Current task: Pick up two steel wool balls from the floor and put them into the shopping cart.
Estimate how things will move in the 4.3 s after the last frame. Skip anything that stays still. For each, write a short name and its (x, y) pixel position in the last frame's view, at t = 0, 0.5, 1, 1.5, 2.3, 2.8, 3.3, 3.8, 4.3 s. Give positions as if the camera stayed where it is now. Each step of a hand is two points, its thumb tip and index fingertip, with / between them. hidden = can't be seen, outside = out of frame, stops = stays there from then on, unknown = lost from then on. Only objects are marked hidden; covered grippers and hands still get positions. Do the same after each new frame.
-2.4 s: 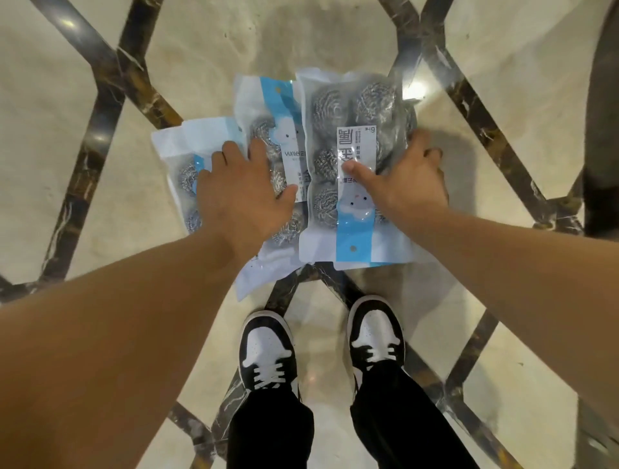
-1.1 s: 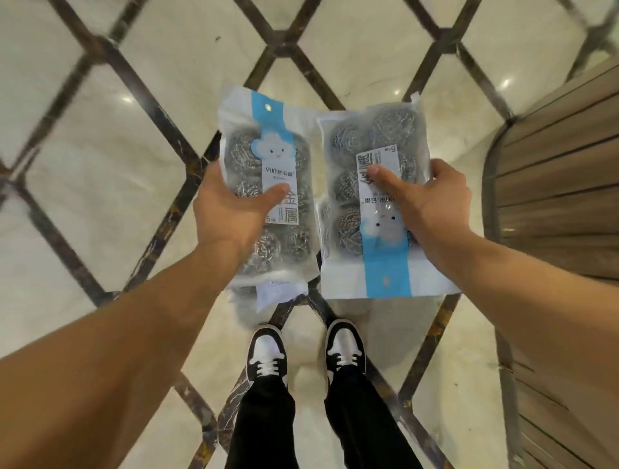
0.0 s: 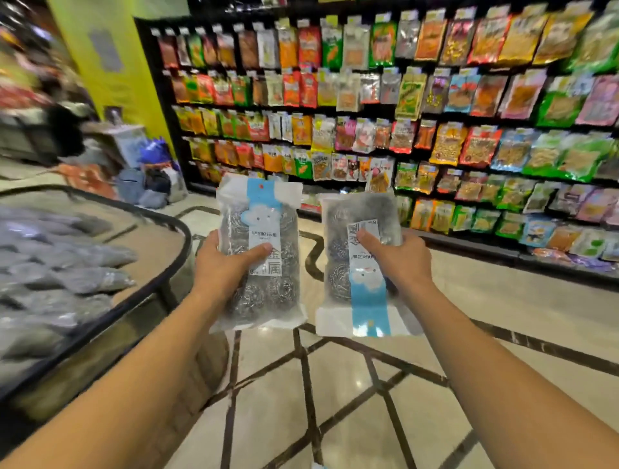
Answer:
pack of steel wool balls: (260, 251) (2, 357) hidden hidden hidden hidden hidden hidden hidden
pack of steel wool balls: (365, 264) (168, 309) hidden hidden hidden hidden hidden hidden hidden
left hand: (271, 251)/(251, 237) outside unknown
right hand: (359, 228)/(377, 240) (143, 271)/(177, 270) unknown

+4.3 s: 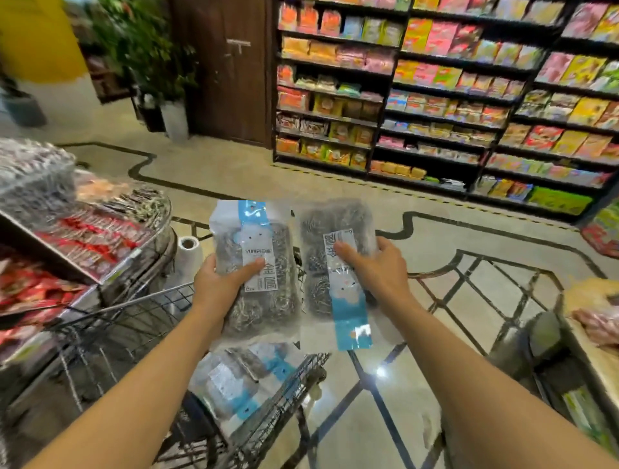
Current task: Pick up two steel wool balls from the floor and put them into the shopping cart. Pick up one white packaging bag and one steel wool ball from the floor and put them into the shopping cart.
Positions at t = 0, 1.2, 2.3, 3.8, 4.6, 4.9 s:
pack of steel wool balls: (254, 273) (202, 360) (223, 396) outside hidden hidden
pack of steel wool balls: (342, 275) (255, 314) (258, 343) hidden hidden hidden
left hand: (265, 260)/(242, 248) (206, 341)/(187, 350) (226, 372)/(200, 395) unknown
right hand: (333, 241)/(352, 246) (244, 305)/(253, 299) (247, 333)/(269, 330) unknown

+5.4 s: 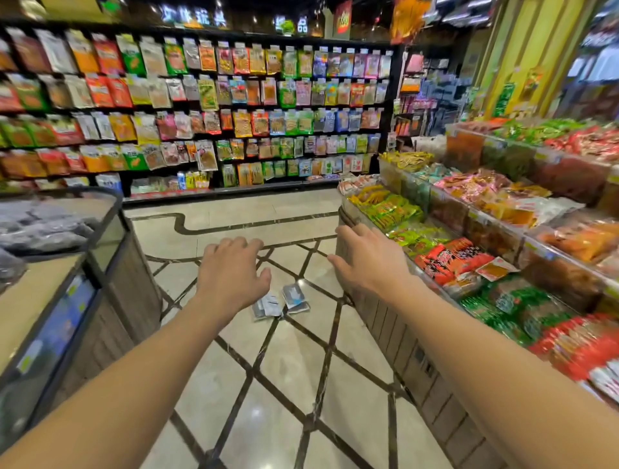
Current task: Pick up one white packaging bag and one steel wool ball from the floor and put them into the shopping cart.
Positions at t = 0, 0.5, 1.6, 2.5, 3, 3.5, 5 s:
white packaging bag: (271, 305) (271, 305) (271, 305) (271, 305) (271, 305) (271, 305) (258, 252)
pack of steel wool balls: (294, 296) (294, 296) (294, 296) (294, 296) (294, 296) (294, 296) (283, 248)
left hand: (268, 265)/(259, 242) (267, 210)/(260, 196) (256, 173)/(251, 168) (266, 197)/(261, 196) (268, 246)/(264, 245) (271, 294)/(263, 292) (259, 243)/(255, 247)
right hand: (329, 253)/(338, 229) (302, 205)/(310, 190) (280, 169)/(284, 162) (284, 196)/(285, 192) (286, 247)/(287, 243) (292, 289)/(297, 289) (282, 238)/(287, 242)

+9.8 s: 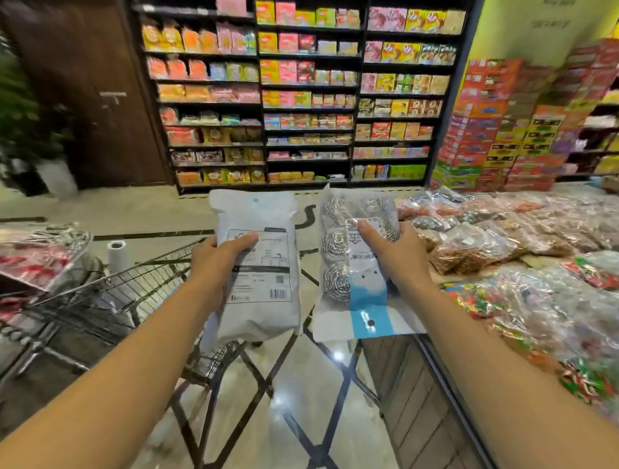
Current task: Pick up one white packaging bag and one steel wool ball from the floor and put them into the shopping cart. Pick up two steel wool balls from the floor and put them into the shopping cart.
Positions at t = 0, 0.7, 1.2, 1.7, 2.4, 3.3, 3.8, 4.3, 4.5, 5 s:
white packaging bag: (256, 266) (207, 205) (148, 217) (125, 230) (155, 279) (164, 312) (156, 283) (156, 283) (156, 283) hidden
pack of steel wool balls: (362, 263) (255, 182) (194, 179) (158, 184) (171, 237) (176, 274) (164, 240) (164, 240) (164, 240) hidden
left hand: (260, 238)/(249, 240) (204, 195)/(195, 197) (142, 216)/(135, 222) (113, 242)/(105, 251) (151, 291)/(144, 301) (160, 319)/(148, 338) (137, 294)/(125, 303) (45, 247)/(14, 255) (7, 249)/outside outside
right hand: (357, 216)/(383, 222) (251, 180)/(266, 184) (197, 188)/(209, 190) (153, 211)/(163, 212) (173, 267)/(179, 265) (182, 292)/(197, 288) (164, 266)/(162, 263) (69, 226)/(49, 221) (19, 216)/outside outside

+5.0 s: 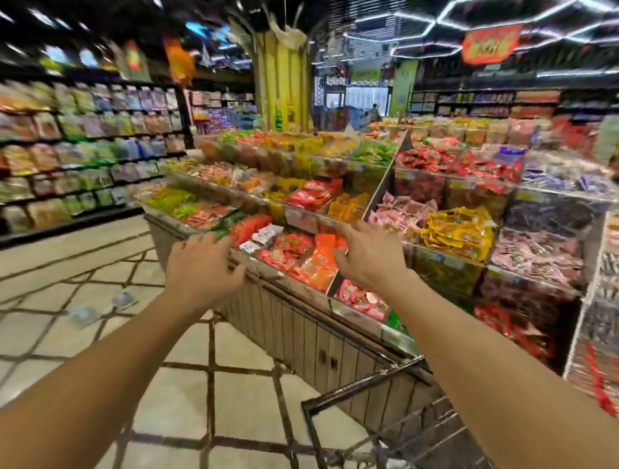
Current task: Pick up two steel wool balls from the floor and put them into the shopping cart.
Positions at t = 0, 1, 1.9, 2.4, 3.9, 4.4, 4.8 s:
left hand: (249, 261)/(232, 238) (17, 248)/(4, 231) (17, 204)/(7, 195) (1, 192)/outside (38, 203)/(32, 200) (62, 246)/(59, 248) (85, 290)/(81, 291)
right hand: (333, 248)/(337, 223) (101, 230)/(106, 209) (77, 197)/(79, 186) (53, 186)/(57, 177) (62, 192)/(64, 188) (82, 242)/(83, 241) (108, 283)/(110, 282)

